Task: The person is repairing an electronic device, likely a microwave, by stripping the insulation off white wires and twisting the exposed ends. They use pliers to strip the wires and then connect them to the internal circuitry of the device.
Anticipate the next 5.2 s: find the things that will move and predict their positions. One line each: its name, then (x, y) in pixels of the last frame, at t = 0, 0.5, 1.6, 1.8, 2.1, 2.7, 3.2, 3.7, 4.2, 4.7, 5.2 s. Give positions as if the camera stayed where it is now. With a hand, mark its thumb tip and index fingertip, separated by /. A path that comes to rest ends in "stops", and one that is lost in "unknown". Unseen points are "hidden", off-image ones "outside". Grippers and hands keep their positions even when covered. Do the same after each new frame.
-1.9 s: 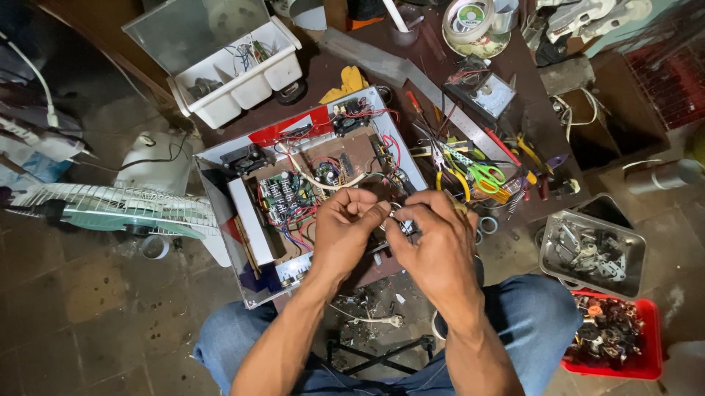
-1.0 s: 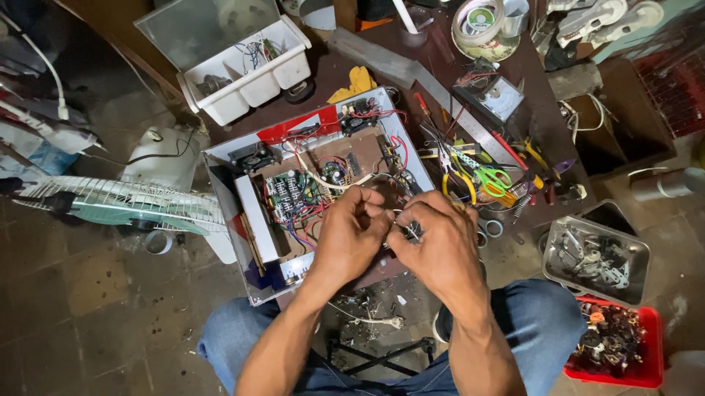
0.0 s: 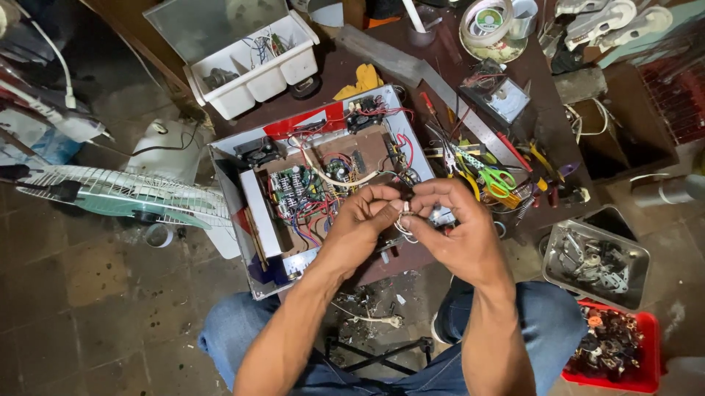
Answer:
coiled white wire with small green circuit board: (405, 223) (420, 215) (421, 220) (414, 213) (410, 207) (403, 214) (407, 217) (401, 218) (403, 221) (406, 222) (407, 225)
left hand: (403, 204)/(399, 195) (415, 218)/(412, 192) (411, 214)/(415, 207) (405, 211)/(406, 200) (399, 210)/(395, 193) (396, 201)/(402, 191) (402, 204)/(402, 203) (389, 219)/(398, 202) (405, 223)/(400, 201) (403, 217)/(407, 206) (402, 214)/(413, 205)
right hand: (407, 221)/(415, 191) (426, 196)/(428, 175) (415, 191)/(418, 172) (428, 196)/(422, 184) (427, 196)/(437, 160) (413, 210)/(399, 202) (414, 210)/(402, 188) (411, 212)/(394, 200) (408, 227)/(409, 201) (417, 226)/(410, 202) (420, 217)/(411, 211)

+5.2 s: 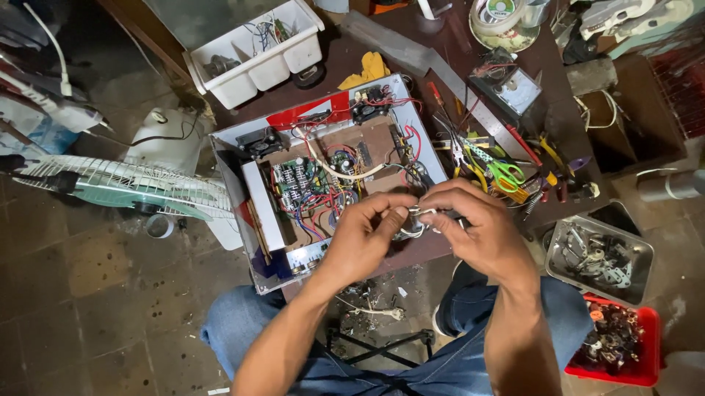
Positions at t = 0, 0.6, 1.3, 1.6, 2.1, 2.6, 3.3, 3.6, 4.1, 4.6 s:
coiled white wire with small green circuit board: (413, 222) (419, 221) (425, 222) (418, 219) (420, 212) stops
left hand: (407, 211)/(419, 201) (406, 215)/(418, 206) (419, 221)/(429, 223) (407, 227)/(421, 223) (412, 212)/(421, 212) (412, 210)/(419, 210) (407, 203)/(416, 206) (408, 211)/(419, 210) stops
right hand: (426, 214)/(417, 209) (430, 209)/(418, 201) (437, 213)/(431, 216) (436, 210)/(425, 213) (460, 200)/(435, 208) (455, 203)/(430, 196) (446, 201)/(435, 199) (445, 210)/(437, 206) (438, 214)/(435, 200) (443, 207)/(436, 209)

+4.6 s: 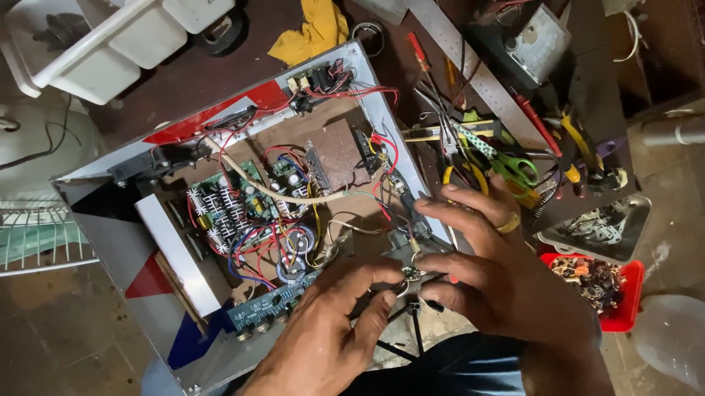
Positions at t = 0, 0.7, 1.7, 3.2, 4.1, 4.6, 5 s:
coiled white wire with small green circuit board: (399, 285) (387, 285) (391, 293) (401, 302) (417, 281) (408, 290) (422, 276)
left hand: (387, 292)/(398, 276) (396, 306)/(391, 272) (399, 298)/(407, 279) (405, 295)/(428, 295) (397, 305)/(400, 281) (384, 311)/(394, 326) (387, 318)/(414, 288)
right hand: (436, 297)/(424, 276) (412, 295)/(408, 270) (404, 296)/(415, 279) (410, 282)/(399, 276) (425, 277)/(429, 269) (419, 288)/(416, 280) (445, 274)/(428, 271)

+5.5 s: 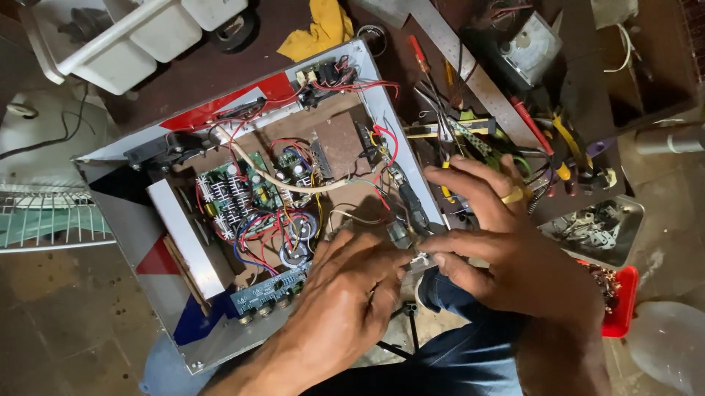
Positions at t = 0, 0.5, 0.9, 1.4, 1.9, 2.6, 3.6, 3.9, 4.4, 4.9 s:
coiled white wire with small green circuit board: (414, 263) (419, 251) (421, 251) (415, 251) (396, 263) (395, 264) (386, 260) (389, 258) (389, 250) (396, 260)
left hand: (394, 275)/(412, 257) (408, 260)/(415, 257) (408, 259)/(414, 260) (408, 261)/(416, 247) (406, 291)/(407, 248) (401, 291)/(407, 253) (371, 274)/(382, 253) (379, 268)/(385, 261) (387, 279)/(396, 260) (389, 288)/(417, 231)
right hand: (446, 259)/(426, 260) (452, 254)/(437, 249) (450, 262)/(433, 249) (432, 262)/(431, 262) (431, 261)/(432, 264) (427, 271)/(427, 258) (424, 268)/(422, 267) (424, 270)/(417, 263) (422, 270)/(416, 249) (424, 260)/(422, 259)

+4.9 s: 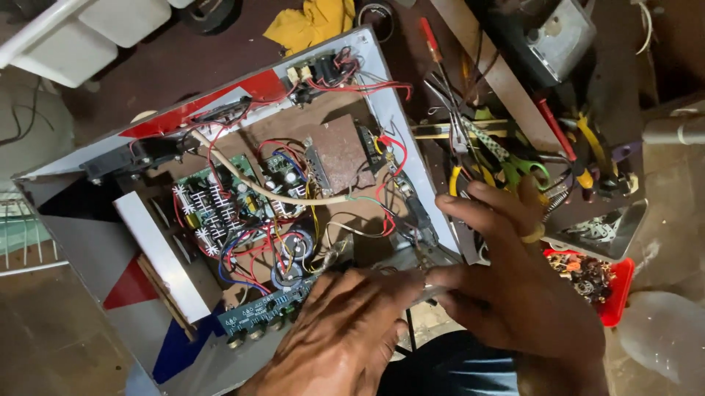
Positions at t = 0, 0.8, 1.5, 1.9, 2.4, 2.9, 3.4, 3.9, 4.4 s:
coiled white wire with small green circuit board: (407, 295) (419, 311) (427, 317) (422, 324) (421, 322) (418, 322) (413, 318) (420, 318) (422, 322)
left hand: (400, 333)/(434, 269) (424, 351)/(437, 297) (421, 353)/(435, 285) (420, 358)/(441, 302) (430, 353)/(439, 296) (429, 354)/(439, 310) (429, 355)/(437, 313) (430, 355)/(437, 311) (433, 359)/(442, 318)
right hand: (439, 296)/(435, 290) (450, 318)/(446, 296) (443, 320)/(447, 307) (448, 320)/(447, 307) (450, 322)/(451, 306) (449, 318)/(448, 305) (444, 311)/(444, 299) (449, 314)/(442, 295) (451, 318)/(449, 296)

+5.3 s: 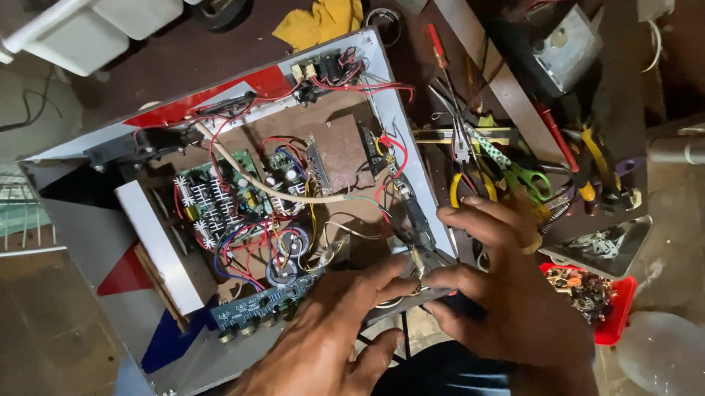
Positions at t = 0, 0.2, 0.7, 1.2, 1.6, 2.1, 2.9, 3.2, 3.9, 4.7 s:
coiled white wire with small green circuit board: (391, 299) (389, 296) (386, 292) (383, 294) (378, 287) (380, 285) (385, 275) (389, 289) (400, 291) (408, 298)
left hand: (392, 342)/(405, 256) (392, 333)/(403, 249) (397, 329)/(387, 232) (396, 322)/(391, 243) (391, 303)/(382, 241) (381, 302)/(388, 256) (378, 294)/(387, 247) (408, 327)/(408, 262) (412, 323)/(420, 284) (420, 332)/(422, 294)
right hand: (428, 306)/(433, 284) (427, 308)/(426, 288) (427, 303)/(428, 292) (430, 302)/(427, 296) (431, 303)/(427, 298) (431, 302)/(428, 299) (433, 306)/(429, 297) (439, 309)/(428, 297) (434, 300)/(437, 301) (440, 310)/(439, 298)

